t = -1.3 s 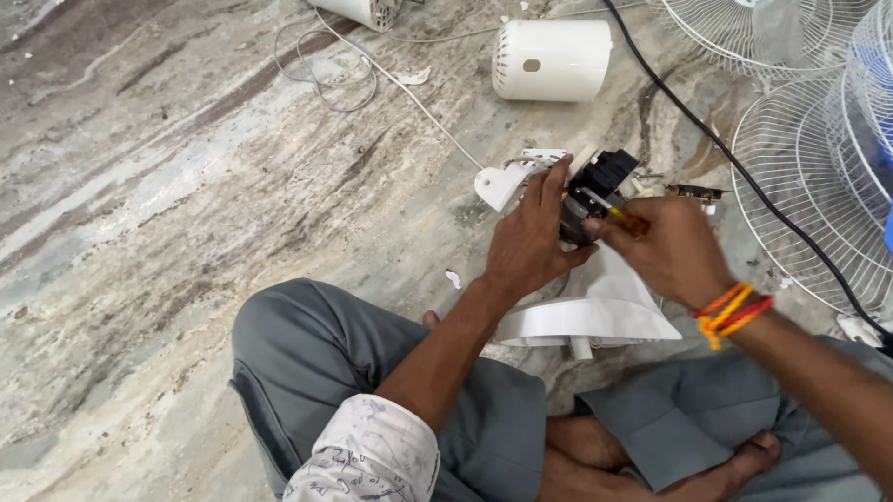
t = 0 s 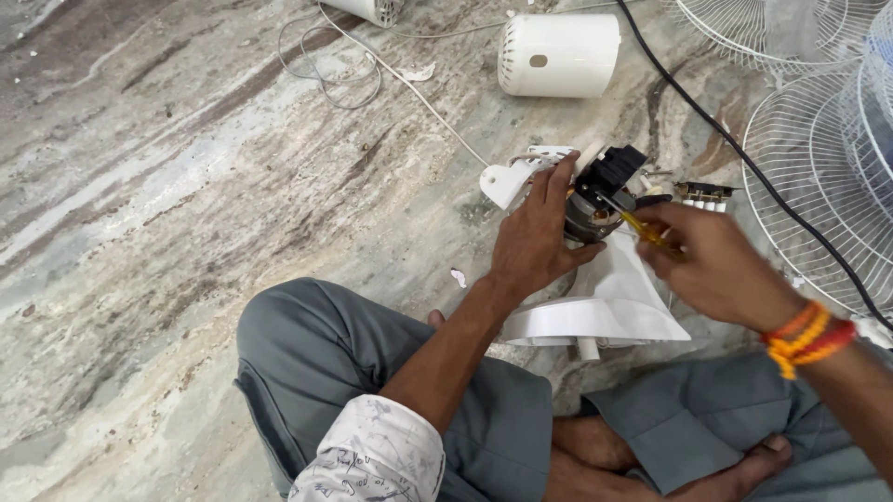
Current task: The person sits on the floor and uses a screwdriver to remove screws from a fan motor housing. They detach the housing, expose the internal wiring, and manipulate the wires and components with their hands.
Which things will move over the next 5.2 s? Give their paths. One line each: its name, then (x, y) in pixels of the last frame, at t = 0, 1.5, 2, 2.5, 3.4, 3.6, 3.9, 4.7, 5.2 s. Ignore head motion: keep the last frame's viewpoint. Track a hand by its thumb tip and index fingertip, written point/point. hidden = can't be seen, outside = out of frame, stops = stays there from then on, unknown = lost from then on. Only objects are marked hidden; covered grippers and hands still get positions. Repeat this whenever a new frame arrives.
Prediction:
right hand: (632, 244)/(627, 218) (635, 226)/(661, 230) (621, 234)/(637, 222) (628, 218)/(673, 220) (621, 212)/(681, 224) (629, 230)/(671, 228) (630, 239)/(657, 228) (627, 231)/(658, 226) (629, 243)/(653, 223)

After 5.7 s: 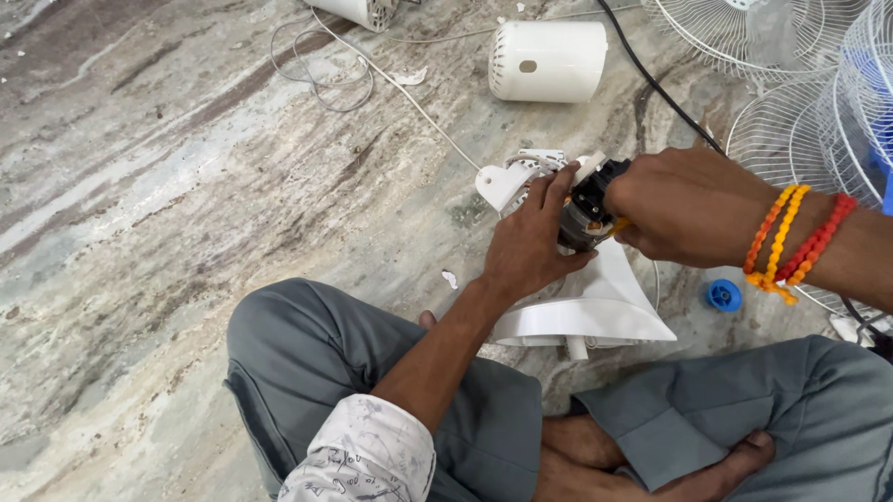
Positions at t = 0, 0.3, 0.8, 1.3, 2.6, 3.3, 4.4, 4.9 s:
right hand: (626, 237)/(641, 224) (618, 232)/(661, 227) (627, 225)/(669, 227) (615, 247)/(654, 227) (646, 240)/(654, 238) (628, 233)/(658, 228) (625, 252)/(671, 240) (646, 233)/(646, 236)

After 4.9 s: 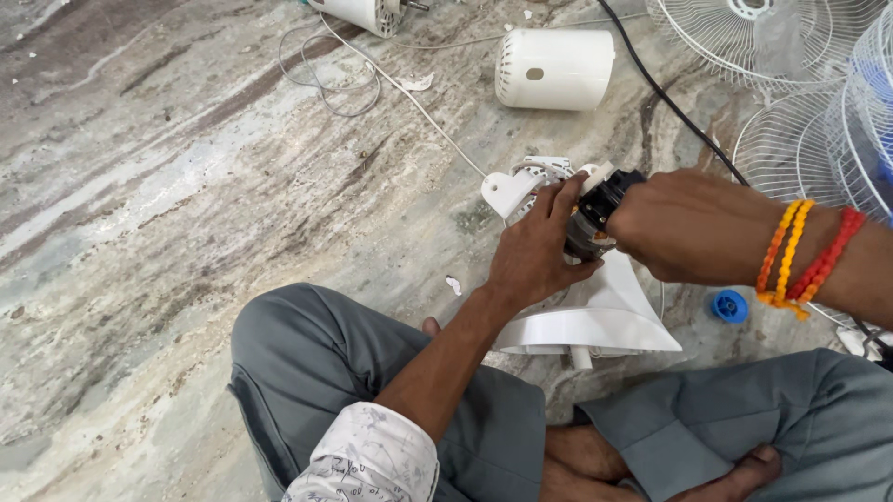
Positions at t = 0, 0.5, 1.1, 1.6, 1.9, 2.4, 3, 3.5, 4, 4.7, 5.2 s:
right hand: (653, 241)/(654, 243) (644, 240)/(673, 241) (651, 248)/(653, 241) (629, 244)/(668, 242) (666, 237)/(666, 234) (625, 238)/(692, 248) (667, 239)/(664, 242) (665, 242)/(666, 244) (618, 262)/(661, 240) (666, 231)/(664, 239) (636, 239)/(674, 237)

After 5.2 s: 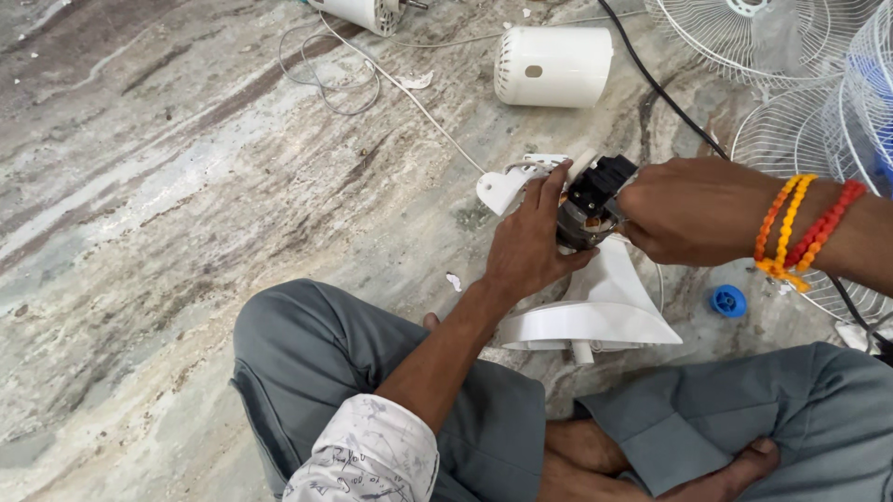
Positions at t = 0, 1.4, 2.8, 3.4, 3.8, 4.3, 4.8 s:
right hand: (631, 233)/(669, 231) (653, 228)/(644, 224) (624, 240)/(654, 225) (623, 236)/(665, 231) (625, 232)/(633, 226) (631, 219)/(665, 236) (631, 225)/(666, 234)

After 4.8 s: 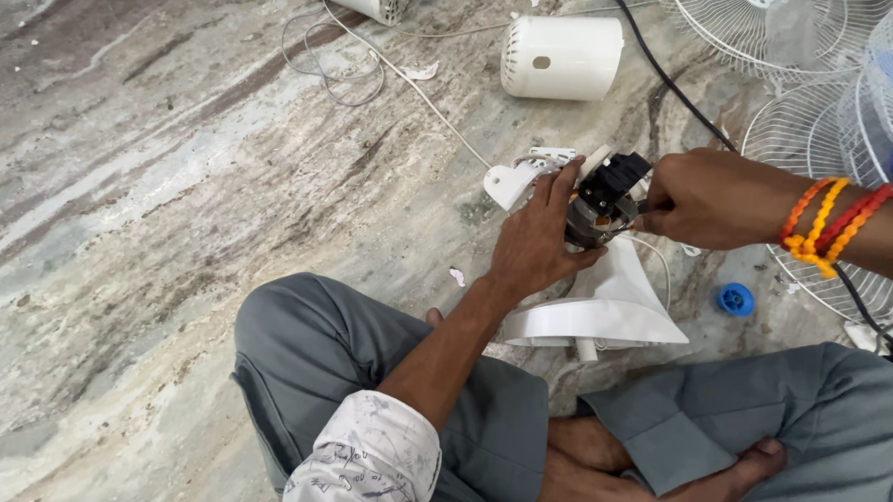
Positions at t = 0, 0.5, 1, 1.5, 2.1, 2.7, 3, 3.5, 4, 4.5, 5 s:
right hand: (638, 225)/(674, 235) (648, 238)/(660, 234) (637, 232)/(675, 234) (640, 234)/(677, 231) (634, 218)/(676, 225) (631, 252)/(671, 234) (635, 228)/(669, 222) (631, 239)/(687, 239) (652, 235)/(655, 227) (647, 232)/(665, 226) (642, 221)/(683, 225)

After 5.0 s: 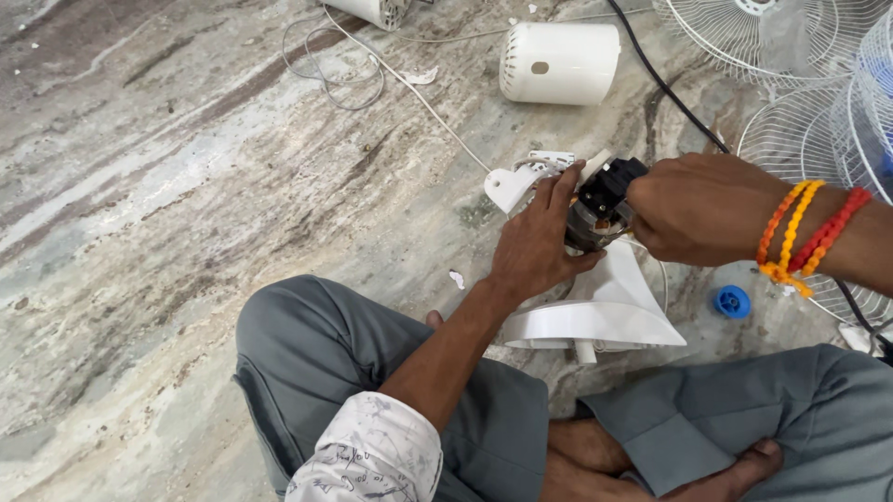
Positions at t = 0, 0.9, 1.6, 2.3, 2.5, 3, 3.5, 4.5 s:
yellow-handled screwdriver: hidden (632, 227) (648, 224) (665, 221) (634, 216) (615, 223) stops
right hand: (641, 223)/(681, 227) (646, 213)/(680, 220) (629, 224)/(687, 233) (641, 249)/(648, 221) (613, 231)/(643, 242) (605, 238)/(626, 249) (602, 239)/(629, 249) (608, 238)/(629, 241)

